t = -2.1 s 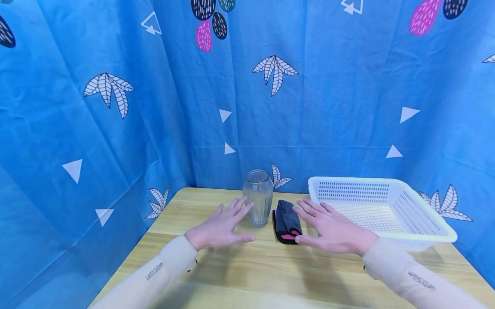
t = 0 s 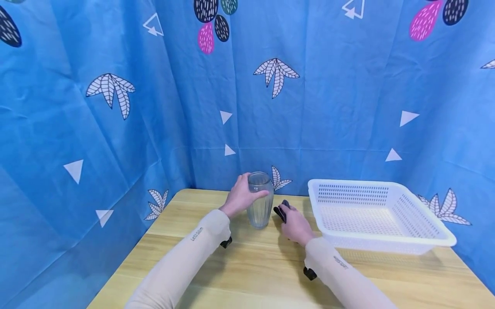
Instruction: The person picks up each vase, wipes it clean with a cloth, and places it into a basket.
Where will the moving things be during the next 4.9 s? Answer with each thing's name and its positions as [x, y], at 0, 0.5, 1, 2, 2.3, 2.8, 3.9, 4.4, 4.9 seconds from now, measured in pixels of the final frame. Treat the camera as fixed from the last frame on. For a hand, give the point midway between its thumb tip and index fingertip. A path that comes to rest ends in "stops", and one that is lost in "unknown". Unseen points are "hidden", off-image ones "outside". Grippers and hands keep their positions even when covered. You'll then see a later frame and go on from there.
dark gray and pink cloth: [283, 213] [284, 196] [278, 200] [281, 216] [282, 201] [280, 204] [280, 222] [280, 201] [278, 228]
right hand: [279, 215] [283, 187] [272, 190] [279, 202] [281, 191] [278, 195] [278, 210] [282, 190] [276, 215]

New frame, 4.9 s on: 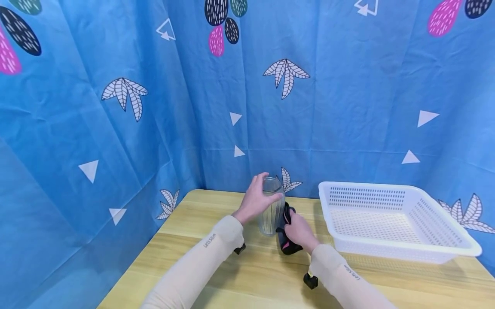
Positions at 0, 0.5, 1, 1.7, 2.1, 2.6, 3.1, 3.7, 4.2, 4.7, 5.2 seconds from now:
dark gray and pink cloth: [287, 230] [288, 225] [289, 200] [288, 229] [290, 228] [289, 203] [287, 213] [290, 224] [288, 197] [287, 224] [288, 226]
right hand: [285, 217] [284, 212] [290, 188] [284, 219] [284, 220] [289, 190] [286, 204] [284, 217] [287, 185] [285, 218] [284, 220]

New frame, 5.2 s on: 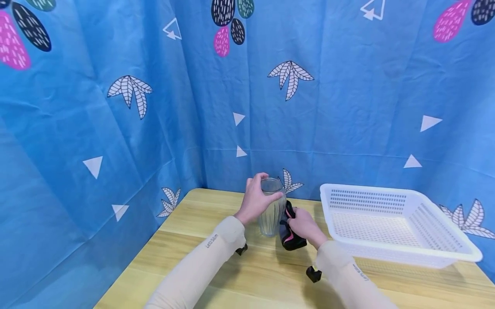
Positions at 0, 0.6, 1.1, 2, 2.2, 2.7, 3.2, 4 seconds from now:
dark gray and pink cloth: [289, 227] [288, 199] [288, 220] [291, 204] [290, 197] [288, 220] [290, 225] [290, 204]
right hand: [285, 220] [288, 186] [287, 211] [288, 189] [290, 185] [288, 214] [285, 220] [290, 198]

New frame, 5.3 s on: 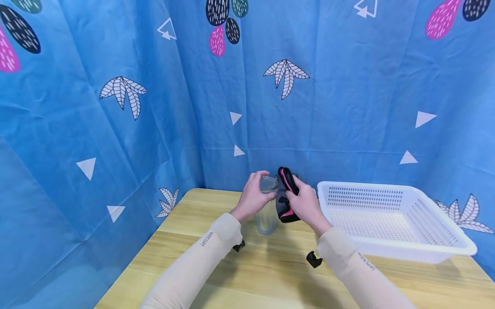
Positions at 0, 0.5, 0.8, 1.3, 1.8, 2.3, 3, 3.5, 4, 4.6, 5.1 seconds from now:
dark gray and pink cloth: [286, 195] [287, 209] [285, 226] [288, 217] [287, 195] [286, 217] [289, 216] [287, 194] [288, 214] [289, 220] [289, 196]
right hand: [285, 182] [286, 206] [284, 224] [282, 211] [285, 183] [286, 214] [283, 208] [286, 183] [287, 212] [285, 214] [288, 185]

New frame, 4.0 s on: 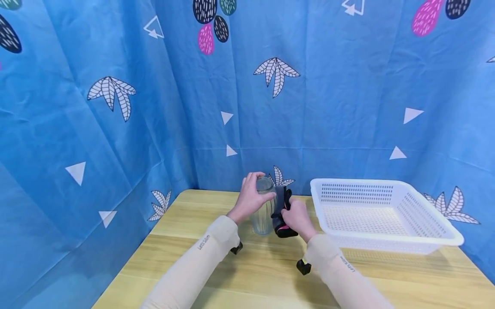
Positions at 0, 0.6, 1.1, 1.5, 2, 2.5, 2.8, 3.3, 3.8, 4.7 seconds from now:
dark gray and pink cloth: [282, 212] [283, 218] [282, 194] [281, 209] [281, 228] [283, 203] [281, 197] [282, 218] [282, 221] [283, 206]
right hand: [280, 210] [279, 213] [280, 183] [280, 208] [279, 224] [279, 188] [279, 186] [280, 216] [278, 216] [284, 202]

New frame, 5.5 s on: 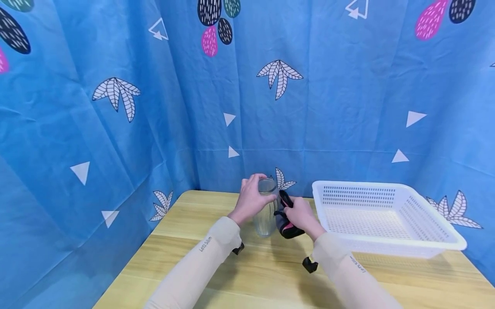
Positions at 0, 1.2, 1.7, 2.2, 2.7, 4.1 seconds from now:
dark gray and pink cloth: [285, 215] [283, 225] [287, 214] [286, 196] [289, 215] [288, 225]
right hand: [281, 207] [283, 222] [283, 203] [285, 185] [289, 206] [281, 208]

